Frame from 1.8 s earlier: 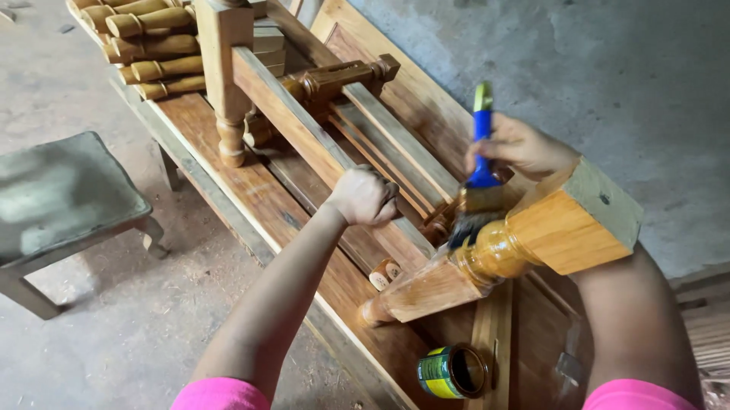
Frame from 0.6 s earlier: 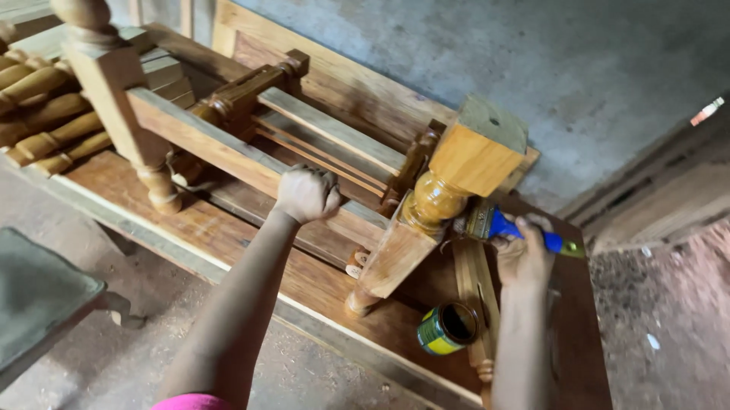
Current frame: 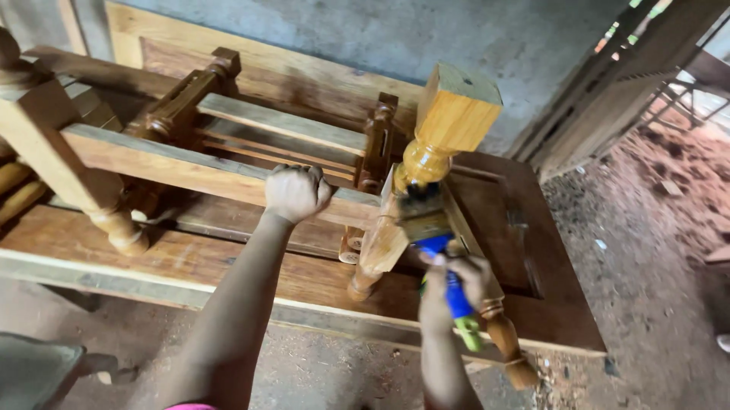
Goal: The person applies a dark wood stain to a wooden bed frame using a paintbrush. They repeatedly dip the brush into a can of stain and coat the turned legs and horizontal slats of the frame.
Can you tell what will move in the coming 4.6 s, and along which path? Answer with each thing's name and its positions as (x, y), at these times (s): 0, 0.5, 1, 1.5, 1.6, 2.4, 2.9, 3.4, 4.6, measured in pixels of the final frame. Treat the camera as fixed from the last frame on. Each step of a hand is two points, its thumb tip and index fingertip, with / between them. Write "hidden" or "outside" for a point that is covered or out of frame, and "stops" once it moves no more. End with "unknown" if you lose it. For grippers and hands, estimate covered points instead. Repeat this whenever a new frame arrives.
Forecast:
blue-handled paintbrush: (437, 253) (486, 243) (380, 241) (447, 238) (414, 238) (395, 198) (372, 183) (392, 188) (439, 126)
left hand: (322, 182)/(312, 185) (319, 182)/(309, 185) (317, 181)/(309, 190) (320, 184)/(309, 190) (321, 184)/(311, 189) (327, 185)/(315, 189) (327, 184)/(315, 189) (328, 184)/(317, 188) (282, 157)/(276, 160)
right hand: (433, 250)/(443, 264) (493, 239)/(511, 258) (377, 241)/(384, 250) (436, 237)/(441, 246) (411, 234)/(421, 239) (392, 215)/(402, 197) (371, 193)/(373, 184) (396, 198)/(401, 190) (449, 124)/(457, 115)

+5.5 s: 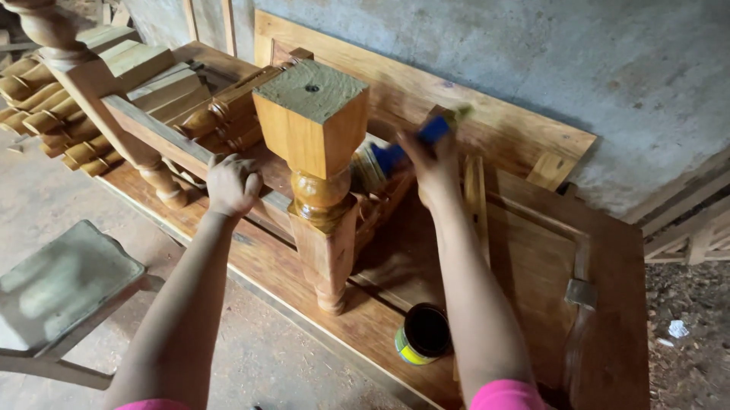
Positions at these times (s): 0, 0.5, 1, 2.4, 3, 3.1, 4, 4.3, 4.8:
blue-handled paintbrush: (396, 154) (431, 221) (375, 148) (375, 251) (412, 191) (398, 210) (415, 153) (393, 194) (372, 125)
left hand: (257, 175)/(258, 179) (256, 170)/(257, 174) (255, 173)/(255, 178) (244, 169)/(245, 171) stops
right hand: (397, 131)/(410, 125) (449, 203)/(476, 216) (386, 128)/(398, 131) (383, 263)/(410, 261) (443, 178)/(462, 182) (431, 194)/(457, 201) (440, 150)/(456, 160) (417, 184)/(436, 191) (382, 113)/(395, 118)

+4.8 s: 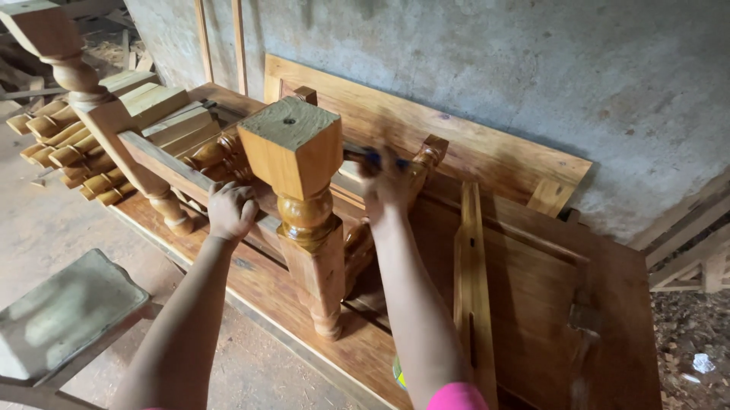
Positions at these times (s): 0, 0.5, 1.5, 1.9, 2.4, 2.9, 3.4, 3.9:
blue-handled paintbrush: (372, 157) (393, 190) (404, 155) (484, 243) (456, 366) (447, 380) (451, 385) (463, 379)
left hand: (254, 201)/(254, 205) (260, 202)/(260, 205) (263, 206)/(263, 209) (267, 211)/(265, 209) (258, 213)/(261, 216) (254, 219)/(258, 219) (261, 222)/(266, 222) (262, 220)/(267, 222)
right hand: (381, 146)/(395, 150) (412, 180)/(410, 189) (419, 136)/(421, 148) (490, 224)/(502, 215) (453, 362)/(458, 351) (440, 380)/(450, 375) (443, 384)/(451, 379) (468, 383)/(474, 376)

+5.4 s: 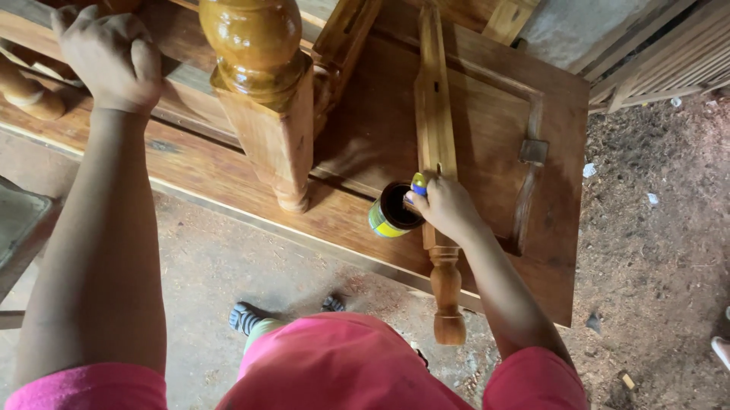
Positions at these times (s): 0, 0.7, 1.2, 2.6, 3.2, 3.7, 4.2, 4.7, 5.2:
blue-handled paintbrush: (415, 191) (422, 196) (434, 203) (454, 184) outside outside outside outside outside
left hand: (142, 44)/(150, 49) (140, 47)/(150, 57) (137, 45)/(146, 52) (162, 26)/(162, 28) (165, 30)/(167, 35) (167, 34)/(168, 43) (166, 32)/(167, 44) (172, 31)/(173, 44) (178, 35)/(178, 45)
right hand: (413, 194)/(425, 189) (427, 193)/(431, 188) (452, 203)/(453, 197) (460, 192)/(455, 193) outside outside outside outside outside

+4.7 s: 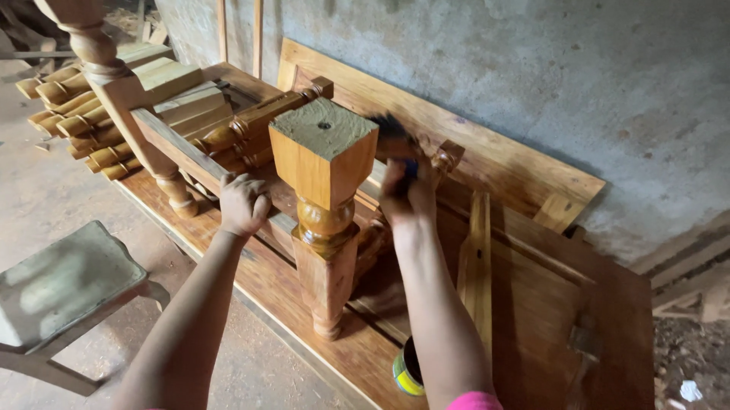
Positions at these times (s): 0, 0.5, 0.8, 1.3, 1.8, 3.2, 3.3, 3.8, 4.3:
blue-handled paintbrush: (400, 151) (410, 168) (401, 172) (404, 166) (455, 248) (397, 323) (393, 313) (321, 361) outside
left hand: (266, 194)/(264, 201) (268, 197)/(267, 202) (272, 199)/(269, 205) (275, 200)/(272, 206) (276, 201)/(273, 208) (262, 199)/(259, 203) (261, 199)/(258, 203) (233, 206)/(232, 210) (226, 216)/(225, 217)
right hand: (419, 146)/(413, 156) (429, 159)/(419, 169) (413, 157)/(407, 167) (417, 155)/(414, 162) (488, 240)/(492, 242) (420, 341)/(435, 360) (412, 328)/(426, 345) (336, 381)/(345, 408) outside

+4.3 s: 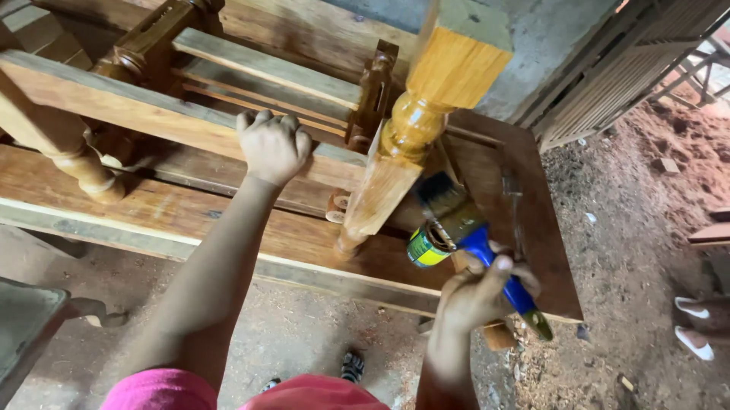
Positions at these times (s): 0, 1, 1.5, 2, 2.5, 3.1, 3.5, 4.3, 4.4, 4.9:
blue-handled paintbrush: (479, 247) (373, 220) (356, 266) (403, 186) (383, 221) (372, 220) (383, 234) (417, 211) (393, 219) (369, 250)
left hand: (302, 128)/(294, 132) (304, 121)/(294, 125) (298, 116)/(291, 124) (297, 118)/(291, 126) (306, 122)/(298, 128) (307, 122)/(298, 129) (308, 120)/(299, 128) (305, 118)/(296, 126) (299, 114)/(293, 123) (323, 146)/(299, 115)
right hand: (501, 251)/(517, 265) (360, 229)/(370, 235) (355, 266)/(359, 276) (410, 186)/(420, 203) (378, 222)/(383, 233) (370, 219)/(373, 229) (377, 235)/(382, 245) (423, 206)/(415, 224) (398, 228)/(401, 236) (362, 253)/(368, 253)

